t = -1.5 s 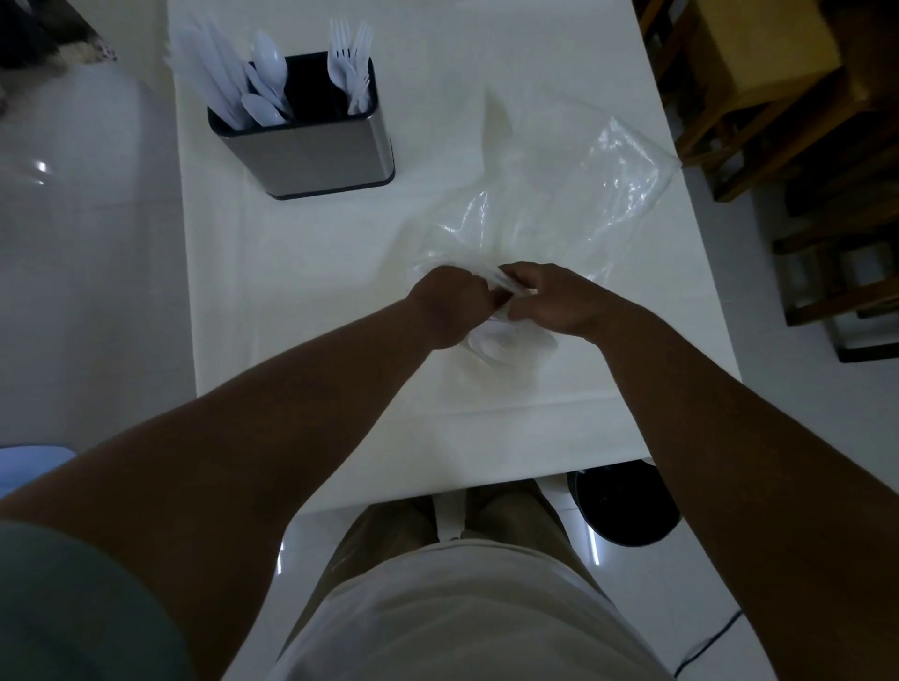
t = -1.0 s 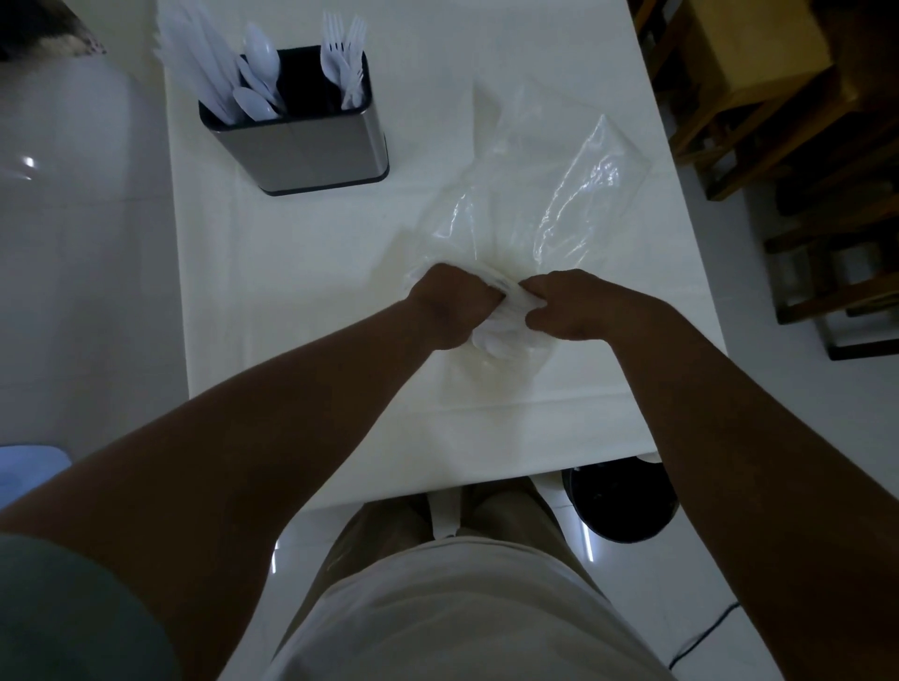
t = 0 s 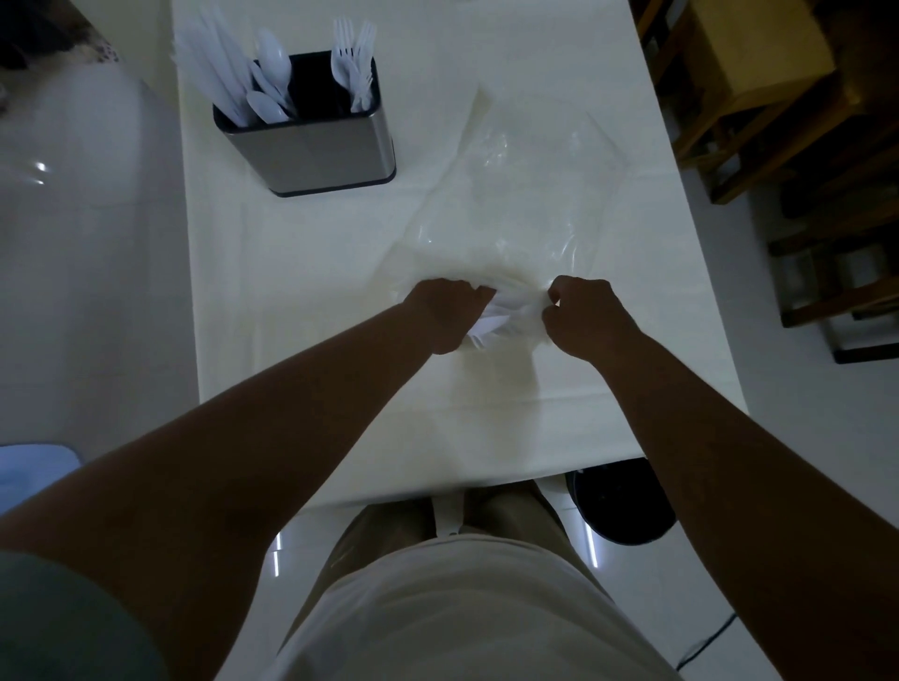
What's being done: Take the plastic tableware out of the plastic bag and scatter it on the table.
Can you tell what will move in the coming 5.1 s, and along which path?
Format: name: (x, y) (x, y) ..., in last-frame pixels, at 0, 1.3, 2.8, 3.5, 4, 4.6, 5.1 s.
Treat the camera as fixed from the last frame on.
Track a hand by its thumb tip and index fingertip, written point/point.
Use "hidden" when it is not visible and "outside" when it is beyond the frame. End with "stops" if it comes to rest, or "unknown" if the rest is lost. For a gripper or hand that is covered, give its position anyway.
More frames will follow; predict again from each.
clear plastic bag: (517, 208) (496, 186) (495, 171) (534, 163) (529, 175) (540, 120) (537, 132)
bundle of mixed white plastic cutlery: (494, 315) (492, 306) (499, 352) (437, 337) (429, 335) (428, 327) (418, 325)
left hand: (448, 324)/(486, 276) (447, 306)/(473, 276) (463, 313)/(477, 310) (423, 378)/(425, 296) (426, 365)/(412, 306) (419, 353)/(411, 298) (384, 359)/(369, 303)
right hand: (556, 314)/(551, 314) (557, 295)/(546, 289) (551, 248)/(559, 268) (567, 249)/(570, 252) (507, 312)/(529, 249) (616, 245)/(604, 204) (535, 284)/(547, 242)

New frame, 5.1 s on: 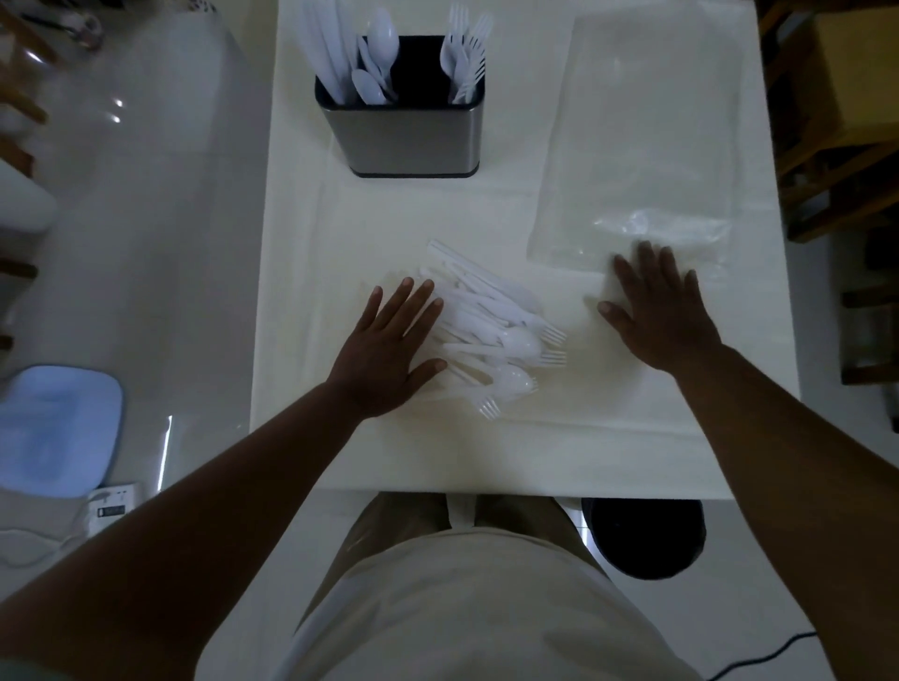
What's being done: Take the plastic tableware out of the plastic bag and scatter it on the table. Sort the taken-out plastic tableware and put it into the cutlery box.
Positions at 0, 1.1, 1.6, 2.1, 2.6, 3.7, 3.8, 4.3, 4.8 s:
bundle of mixed white plastic cutlery: (478, 330) (447, 329) (439, 337) (435, 334) (491, 305) stops
bunch of white plastic forks: hidden hidden hidden hidden hidden (415, 266) (411, 262) (399, 243) (496, 356)
small bunch of white plastic forks: hidden hidden hidden hidden hidden (511, 265) (510, 273) (469, 253) (554, 319)
left hand: (439, 359)/(433, 300) (426, 380)/(467, 355) (383, 357)/(413, 341) (384, 356)/(403, 352) (370, 366)/(375, 370) (410, 294)/(412, 268) (406, 288)/(399, 259) (422, 275)/(403, 239) (468, 345)/(482, 343)
right hand: (605, 307)/(623, 264) (479, 351)/(475, 304) (480, 353)/(489, 301) (490, 369)/(465, 358) (487, 382)/(462, 385) (518, 290)/(517, 290) (512, 293)/(510, 284) (483, 280)/(477, 281) (529, 352)/(542, 337)

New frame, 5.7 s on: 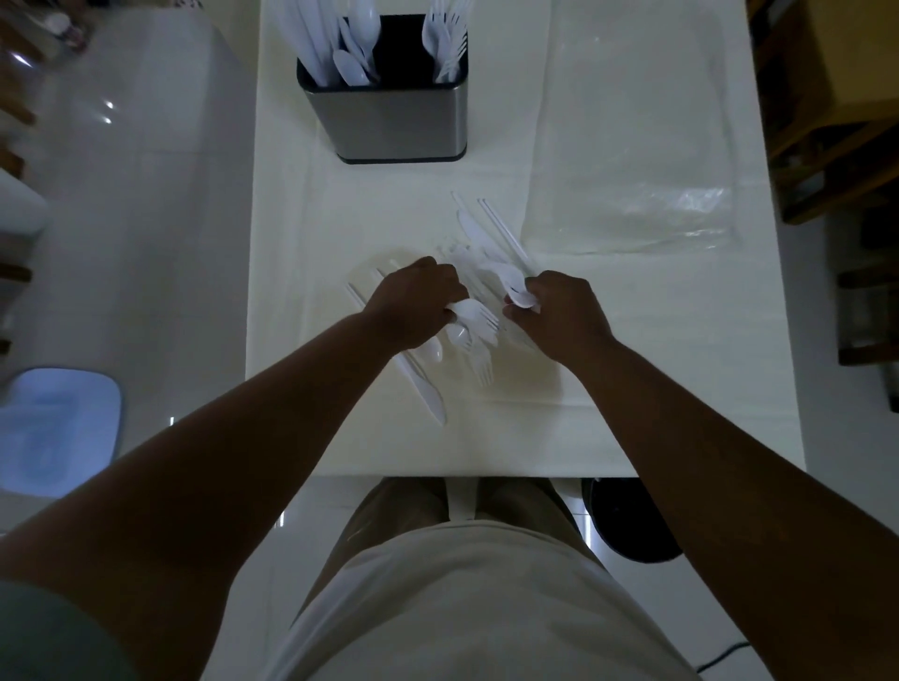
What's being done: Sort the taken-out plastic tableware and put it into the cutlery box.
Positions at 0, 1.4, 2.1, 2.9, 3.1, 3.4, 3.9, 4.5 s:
bunch of white plastic forks: (472, 315) (431, 316) (451, 335) (405, 247) (369, 245) (364, 253) (426, 262) (391, 268)
small bunch of white plastic forks: (517, 286) (515, 243) (505, 266) (484, 297) (469, 324) (491, 312) (513, 287) (553, 258)
left hand: (451, 315)/(459, 303) (397, 316)/(411, 312) (425, 314)/(445, 314) (396, 246)/(389, 241) (377, 239)/(371, 244) (392, 262)/(384, 284) (467, 293)/(465, 291) (416, 297)/(439, 280)
right hand: (508, 310)/(526, 303) (513, 260)/(522, 261) (517, 282)/(532, 295) (488, 333)/(503, 320) (480, 342)/(491, 322) (511, 344)/(512, 333) (490, 311)/(492, 323) (525, 269)/(524, 288)

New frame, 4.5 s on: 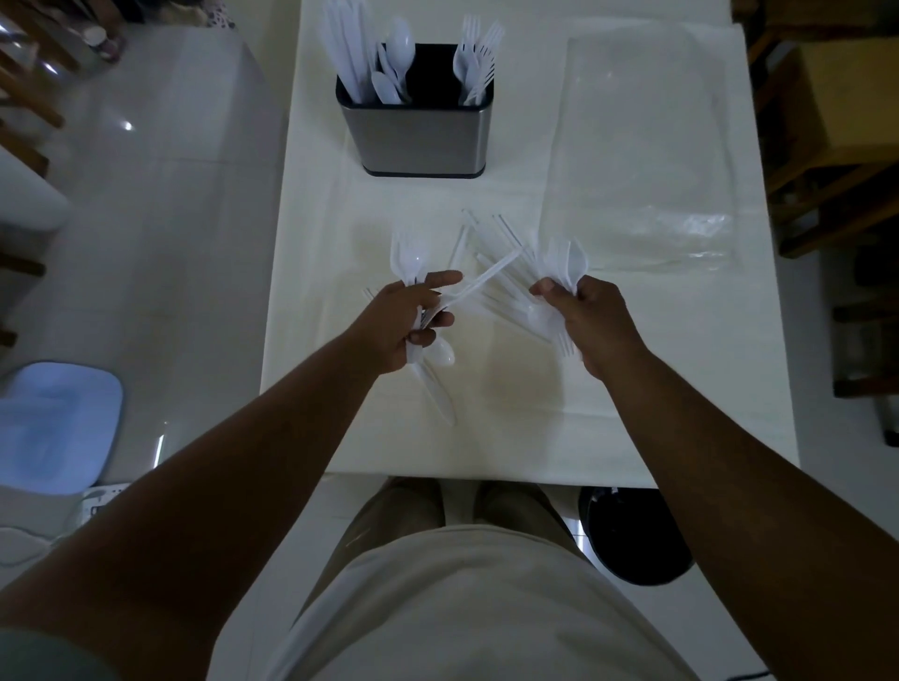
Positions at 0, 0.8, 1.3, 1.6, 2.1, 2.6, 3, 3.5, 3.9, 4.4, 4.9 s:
bunch of white plastic forks: (412, 272) (408, 257) (406, 254) (421, 257) (461, 244) (497, 248) (490, 262) (496, 272) (501, 274) (489, 209) (513, 96)
small bunch of white plastic forks: (566, 270) (574, 238) (496, 273) (495, 277) (581, 228) (533, 242) hidden hidden hidden hidden hidden
left hand: (434, 300)/(456, 286) (445, 290)/(452, 275) (445, 256)/(440, 276) (451, 266)/(454, 282) (485, 251)/(493, 272) (496, 235)/(517, 269) (520, 267)/(515, 296) (524, 313)/(515, 320) (525, 292)/(513, 305) (503, 273)/(488, 271) (424, 145)/(433, 175)
right hand: (540, 278)/(537, 297) (539, 261)/(528, 257) (485, 303)/(498, 284) (466, 300)/(478, 313) (544, 233)/(527, 247) (507, 228)/(480, 279) (506, 223)/(518, 204) (465, 235)/(492, 238) (483, 202)/(500, 220) (468, 212)/(474, 216) (476, 112)/(491, 108)

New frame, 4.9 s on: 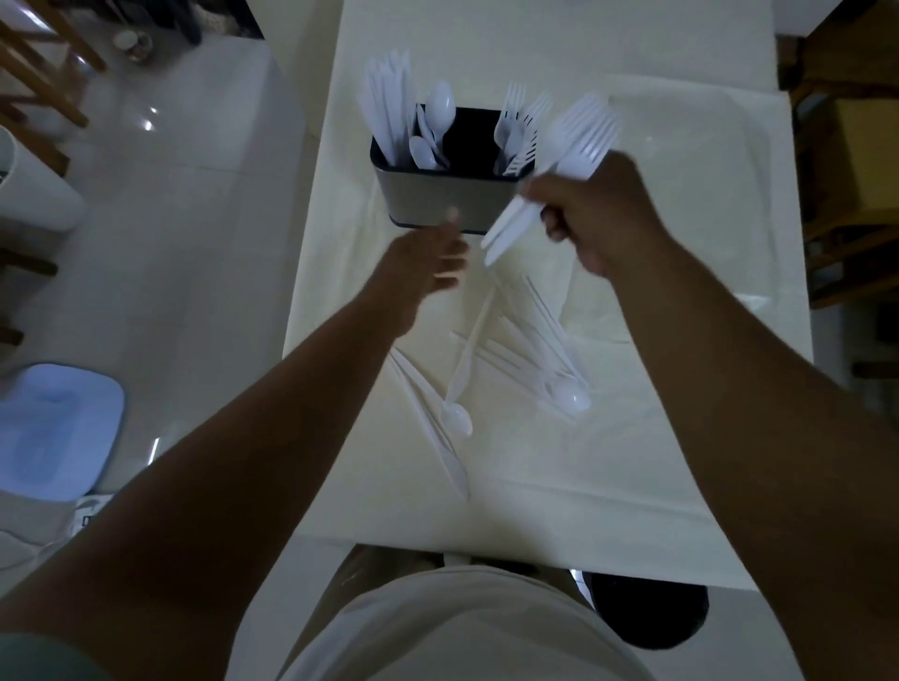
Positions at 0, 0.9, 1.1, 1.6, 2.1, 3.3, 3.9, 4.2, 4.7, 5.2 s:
bunch of white plastic forks: (555, 171) (515, 133) (510, 142) stops
bunch of white plastic spoons: hidden hidden hidden hidden hidden (579, 327) (551, 373) (510, 384) (583, 415) (642, 369)
white plastic spoon and knife bunch: hidden hidden hidden hidden hidden (450, 399) (485, 399) (461, 406) (470, 385) (488, 366)
left hand: (460, 220)/(465, 245) (392, 158)/(400, 159) (392, 158)/(400, 159) (395, 171)/(378, 171) (453, 364)/(478, 352) (432, 388)/(438, 384) (453, 392)/(463, 380) (433, 394)/(439, 385) (446, 373)/(440, 369) (470, 368)/(457, 364)
right hand: (518, 194)/(534, 193) (480, 171)/(525, 76) (478, 164)/(496, 64) (492, 172)/(522, 90) (536, 372)/(547, 364) (596, 342)/(588, 338) (556, 389)/(554, 366) (557, 391)/(545, 381) (604, 422)/(604, 416) (632, 399)/(656, 393)

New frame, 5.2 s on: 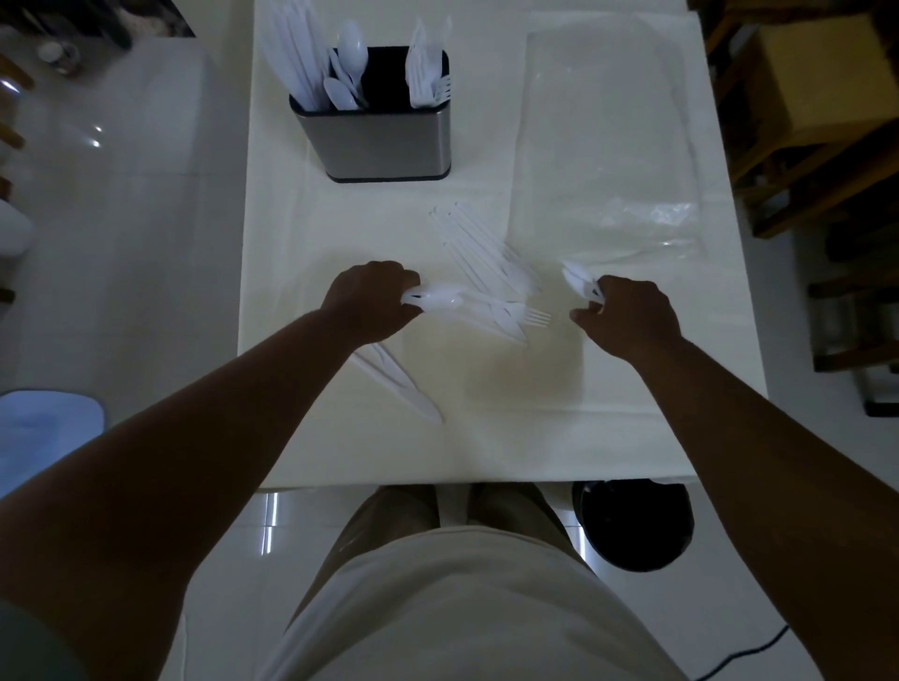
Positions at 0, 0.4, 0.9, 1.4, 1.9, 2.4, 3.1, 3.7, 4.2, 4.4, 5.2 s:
bunch of white plastic spoons: (583, 284) (569, 284) (504, 213) (432, 233) (428, 238) (409, 168) (326, 2) (345, 16) (338, 26) (341, 25) hidden
white plastic spoon and knife bunch: (435, 299) (452, 296) (441, 236) hidden hidden hidden hidden hidden hidden hidden hidden
white plastic knife: hidden hidden hidden hidden hidden (236, 57) (236, 57) (236, 57) (236, 57) (236, 57) (235, 88)
left hand: (418, 303)/(407, 301) (440, 299)/(425, 303) (455, 269)/(469, 262) (440, 241)/(450, 279) (455, 277)/(429, 284) (422, 240)/(405, 246) (299, 106)/(304, 125) (303, 111)/(307, 126) (304, 110)/(304, 126) (302, 109)/(303, 125) (272, 112)/(281, 115)
right hand: (577, 313)/(600, 305) (572, 314)/(586, 311) (477, 227)/(467, 239) (426, 210)/(431, 220) (413, 236)/(426, 222) (393, 160)/(410, 141) outside (324, 44)/(344, 9) (339, 105)/(343, 92) (353, 91)/(343, 64) (285, 30)/(279, 25)

